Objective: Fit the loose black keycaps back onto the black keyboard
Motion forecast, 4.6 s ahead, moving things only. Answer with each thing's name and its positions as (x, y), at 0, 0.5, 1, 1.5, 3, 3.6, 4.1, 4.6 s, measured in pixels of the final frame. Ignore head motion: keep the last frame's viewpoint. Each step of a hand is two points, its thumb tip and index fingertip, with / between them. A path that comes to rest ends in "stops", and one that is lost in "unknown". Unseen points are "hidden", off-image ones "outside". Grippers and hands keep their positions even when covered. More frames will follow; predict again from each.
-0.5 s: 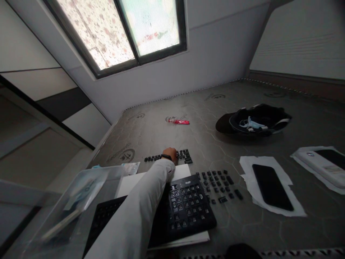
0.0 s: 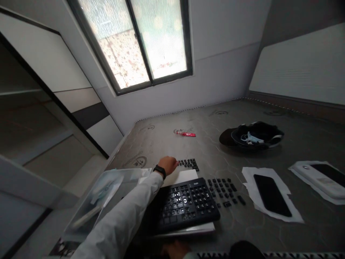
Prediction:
black keycap puller tool: hidden hidden outside (176, 198) (165, 184) (157, 189) (156, 198) hidden
left hand: (177, 164)/(175, 165) (116, 253)/(133, 222) outside/(123, 231) (126, 254)/(131, 228) (126, 251)/(131, 223) stops
right hand: (168, 258)/(159, 257) outside outside (166, 186)/(167, 200) (155, 179)/(161, 190) (146, 189)/(155, 196) (146, 198)/(156, 205) unknown

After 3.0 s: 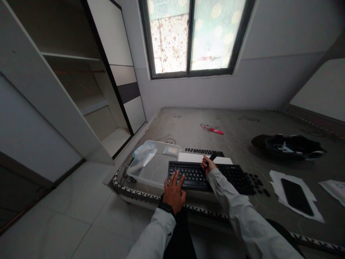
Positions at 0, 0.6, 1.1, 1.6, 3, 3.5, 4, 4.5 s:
black keycap puller tool: (212, 158) (208, 159) (205, 165) hidden (209, 167) (226, 165) (243, 162) (226, 168)
right hand: (204, 153)/(206, 161) (200, 156)/(203, 164) (196, 163)/(204, 170) unknown

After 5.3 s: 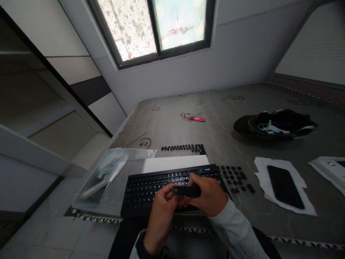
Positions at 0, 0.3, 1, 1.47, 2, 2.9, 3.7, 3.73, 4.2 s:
black keycap puller tool: (187, 191) (194, 189) (210, 179) (231, 170) (232, 167) (234, 165) (234, 165) (234, 165) (246, 164)
small black keycap: hidden (181, 186) (197, 179) (214, 166) (214, 164) hidden hidden hidden hidden
left hand: (186, 191)/(184, 188) (181, 190)/(177, 183) (196, 178)/(191, 175) (217, 171)/(213, 167) (213, 164)/(210, 160) (192, 150)/(191, 148) (192, 151)/(190, 148) (192, 151)/(190, 148) (190, 146)/(187, 142)
right hand: (179, 200)/(190, 190) (185, 198)/(184, 192) (198, 185)/(196, 180) (215, 172)/(215, 171) (220, 164)/(220, 164) (227, 162)/(228, 164) (227, 161)/(228, 165) (227, 161)/(228, 165) (236, 158)/(234, 160)

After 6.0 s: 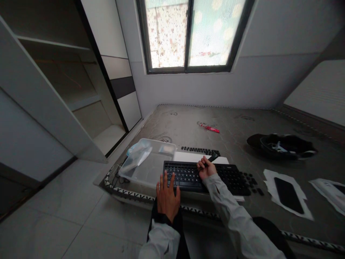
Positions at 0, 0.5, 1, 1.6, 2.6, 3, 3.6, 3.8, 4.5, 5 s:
black keycap puller tool: (211, 159) (205, 157) (201, 156) (202, 155) (200, 155) (196, 162) (210, 161) (216, 161) (201, 171) (214, 173)
right hand: (203, 154)/(205, 163) (198, 154)/(201, 162) (195, 157)/(196, 164) (196, 155)/(198, 163) (194, 155)/(196, 163) (191, 162)/(194, 169) unknown

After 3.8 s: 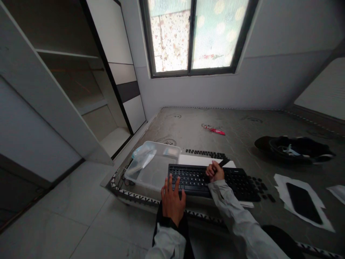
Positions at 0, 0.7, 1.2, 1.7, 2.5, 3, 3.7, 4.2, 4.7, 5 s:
black keycap puller tool: (222, 164) (206, 175) (220, 176) (220, 179) (239, 169) (232, 163) (233, 176) (255, 172) (261, 172) (262, 172)
small black keycap: hidden hidden hidden hidden hidden (219, 158) (211, 160) (215, 148) hidden hidden
left hand: (180, 189)/(179, 177) (180, 189)/(180, 177) (180, 187)/(179, 176) (203, 195)/(204, 184) (228, 173)/(231, 171) (219, 162)/(221, 158) (211, 162)/(212, 160) (214, 150)/(214, 150) (211, 155)/(209, 153) (210, 155)/(208, 153)
right hand: (212, 159)/(214, 169) (202, 177)/(201, 175) (214, 177)/(213, 176) (215, 182)/(212, 181) (231, 173)/(229, 172) (226, 165)/(223, 163) (240, 181)/(227, 172) (257, 175)/(245, 168) (259, 174)/(250, 168) (261, 174)/(251, 168)

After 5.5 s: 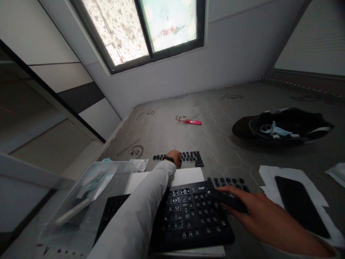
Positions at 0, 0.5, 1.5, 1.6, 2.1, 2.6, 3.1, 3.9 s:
black keycap puller tool: (228, 199) (227, 200) (224, 199) (225, 199) (220, 205) (187, 204) (163, 222) (147, 204)
left hand: (180, 163)/(179, 160) (180, 161)/(179, 158) (180, 160)/(178, 158) (180, 160)/(178, 157) (173, 162)/(173, 161) (111, 250)/(114, 229) outside/(113, 235) outside/(112, 237)
right hand: (228, 204)/(215, 192) (227, 204)/(214, 192) (224, 203)/(213, 192) (224, 203)/(214, 193) (221, 212)/(209, 199) (182, 208)/(186, 207) (149, 221)/(160, 241) (138, 195)/(144, 213)

